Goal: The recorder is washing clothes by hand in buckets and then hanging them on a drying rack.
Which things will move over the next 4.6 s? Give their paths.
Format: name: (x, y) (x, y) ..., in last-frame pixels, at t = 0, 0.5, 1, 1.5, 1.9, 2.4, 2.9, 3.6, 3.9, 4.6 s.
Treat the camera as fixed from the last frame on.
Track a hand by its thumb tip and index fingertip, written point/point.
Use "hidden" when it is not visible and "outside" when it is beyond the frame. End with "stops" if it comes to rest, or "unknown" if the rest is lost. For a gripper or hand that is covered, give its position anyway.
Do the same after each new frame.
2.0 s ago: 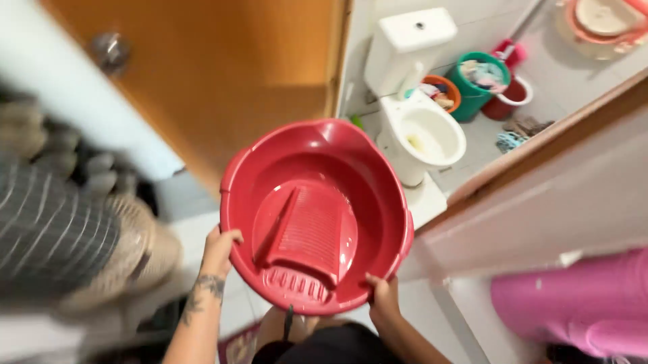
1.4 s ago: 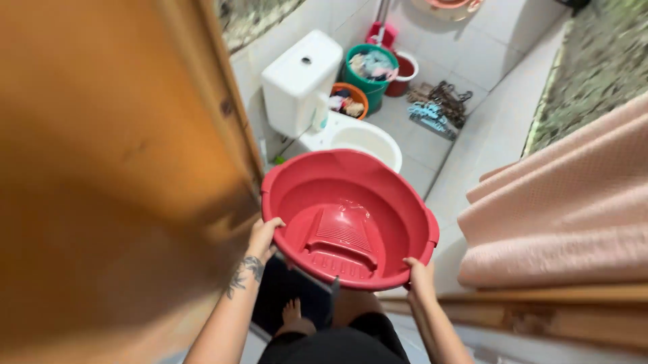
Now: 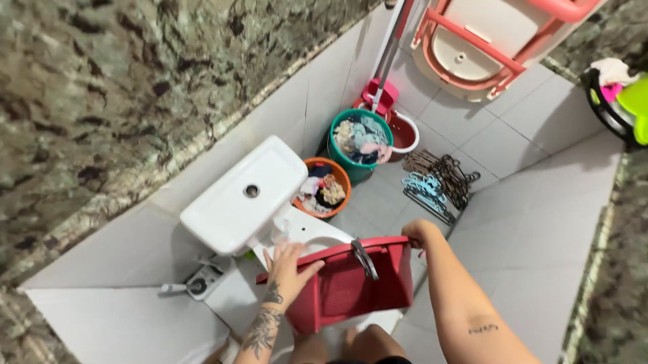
red washboard basin: (349, 281) (375, 198) (401, 188) (373, 226) (341, 249) (311, 261) (314, 258) (363, 204) (363, 204) hidden
left hand: (320, 263)/(305, 246) (338, 210)/(329, 215) (384, 205)/(370, 220) (422, 250)/(403, 254) (396, 268)/(389, 262) (378, 254)/(367, 252) (385, 245)/(367, 255) (376, 179)/(367, 186) (397, 148)/(390, 153) (466, 91)/(460, 95)
right hand: (404, 241)/(409, 242) (390, 178)/(394, 174) (389, 172)/(396, 175) (367, 183)/(368, 185) (340, 197)/(325, 197) (321, 206)/(303, 202) (319, 210)/(308, 207) (380, 108)/(374, 111) (437, 83)/(430, 86) (521, 91)/(514, 94)

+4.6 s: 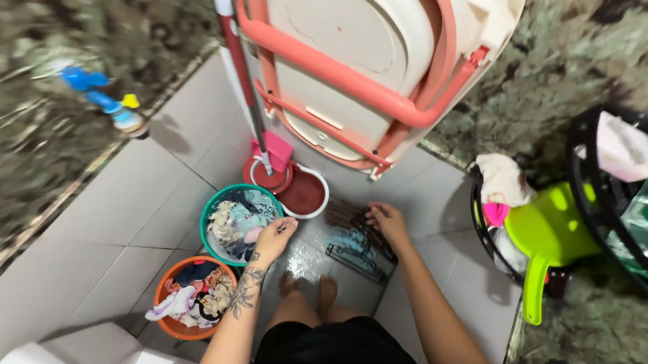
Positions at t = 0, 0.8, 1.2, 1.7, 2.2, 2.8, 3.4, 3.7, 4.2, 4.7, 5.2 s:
tan clip hanger rack: hidden hidden hidden hidden (333, 198) (338, 202) (335, 206) (336, 194) outside outside outside
small light blue hanger: hidden hidden hidden hidden hidden hidden (316, 211) (334, 207) (423, 86) (440, 45) (433, 41)
black plastic hanger: hidden (353, 205) (356, 208) (349, 206) (334, 232) (312, 252) stops
left hand: (295, 222)/(293, 220) (318, 221)/(315, 220) (315, 228)/(314, 228) (310, 230)/(310, 230) (315, 227)/(314, 227) (312, 229)/(311, 229) (313, 225)/(312, 225) (320, 210)/(303, 204) (341, 159)/(333, 148) (321, 161)/(320, 154) (329, 155)/(331, 149)
right hand: (374, 206)/(369, 203) (365, 229)/(362, 228) (354, 218)/(355, 216) (345, 207)/(356, 199) (334, 236)/(331, 230) (346, 221)/(349, 216) (347, 216)/(346, 212) (346, 197)/(345, 189) outside outside (446, 39)/(462, 16)

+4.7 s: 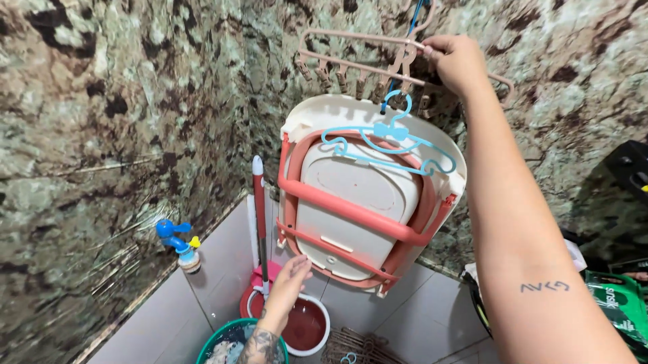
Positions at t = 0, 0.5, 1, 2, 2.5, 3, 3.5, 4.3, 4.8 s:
small light blue hanger: (389, 142) (383, 139) (356, 208) (347, 356) outside outside outside hidden hidden
blue faucet handle: (172, 227) (172, 227) (172, 227) (151, 228) (140, 228) (152, 228) (146, 229) hidden hidden
mint unicorn-print garment: (242, 336) (242, 336) (242, 336) (242, 336) (242, 336) (242, 336) (242, 336) (242, 336) (275, 340)
left hand: (307, 263)/(306, 257) (313, 256)/(317, 250) (310, 278)/(314, 276) outside outside outside outside outside outside
right hand: (425, 51)/(422, 48) (401, 143)/(408, 125) (388, 204)/(386, 190) (352, 334)/(356, 331) (146, 235)/(135, 221) (163, 229)/(143, 231) (158, 236)/(138, 232) (267, 345)/(259, 345) outside/(287, 355)

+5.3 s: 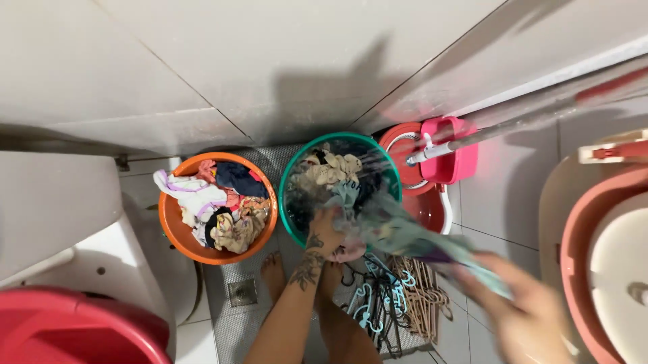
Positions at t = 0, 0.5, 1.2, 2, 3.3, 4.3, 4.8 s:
mint unicorn-print garment: (400, 231) (354, 197) (407, 237) (364, 231) (376, 245) (392, 252) (406, 238)
left hand: (340, 233)/(330, 207) (348, 230)/(344, 203) (368, 242)/(347, 188) (402, 292)/(399, 250) (373, 237)/(378, 223) (416, 257)/(411, 233) (376, 210)/(387, 210)
right hand: (462, 275)/(457, 262) (375, 217)/(379, 214) (482, 249)/(467, 240) (380, 216)/(357, 209) (407, 214)/(382, 209) (420, 209)/(393, 212) (450, 195)/(434, 202)

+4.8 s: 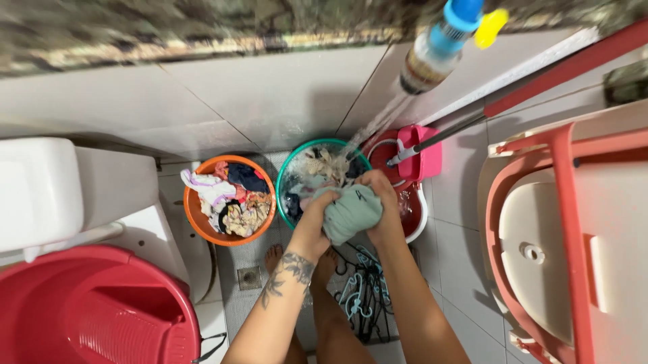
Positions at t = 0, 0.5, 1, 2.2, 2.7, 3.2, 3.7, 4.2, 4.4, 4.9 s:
mint unicorn-print garment: (352, 211) (326, 257) hidden hidden hidden hidden hidden hidden hidden hidden
left hand: (332, 192)/(342, 193) (386, 198)/(389, 216) (337, 245)/(337, 243) unknown
right hand: (375, 181)/(367, 186) (295, 363)/outside (281, 315)/(272, 302) unknown

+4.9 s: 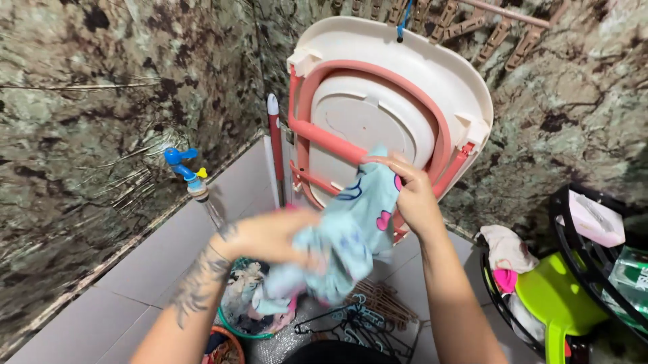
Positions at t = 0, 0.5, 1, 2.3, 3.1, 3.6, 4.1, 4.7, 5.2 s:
tan clip hanger rack: (446, 15) (446, 15) outside outside outside hidden hidden hidden hidden
mint unicorn-print garment: (344, 235) (332, 214) (349, 159) (363, 137) (362, 133) (394, 190) stops
mint garment with pink print: hidden hidden hidden hidden hidden hidden (228, 278) (281, 268) (212, 259)
left hand: (320, 240)/(330, 219) (338, 143)/(343, 149) (378, 60)/(383, 62) (390, 13)/(395, 11) (385, 22)/(391, 21) (322, 125)/(316, 121) (235, 294)/(239, 292) (255, 314)/(257, 314) (257, 280)/(226, 265)
right hand: (377, 179)/(365, 163) (377, 173)/(366, 161) (399, 24)/outside outside/(421, 3) (392, 8)/(421, 11) (387, 65)/(388, 64) (270, 279)/(261, 282) (282, 281)/(283, 280) (247, 248)/(247, 251)

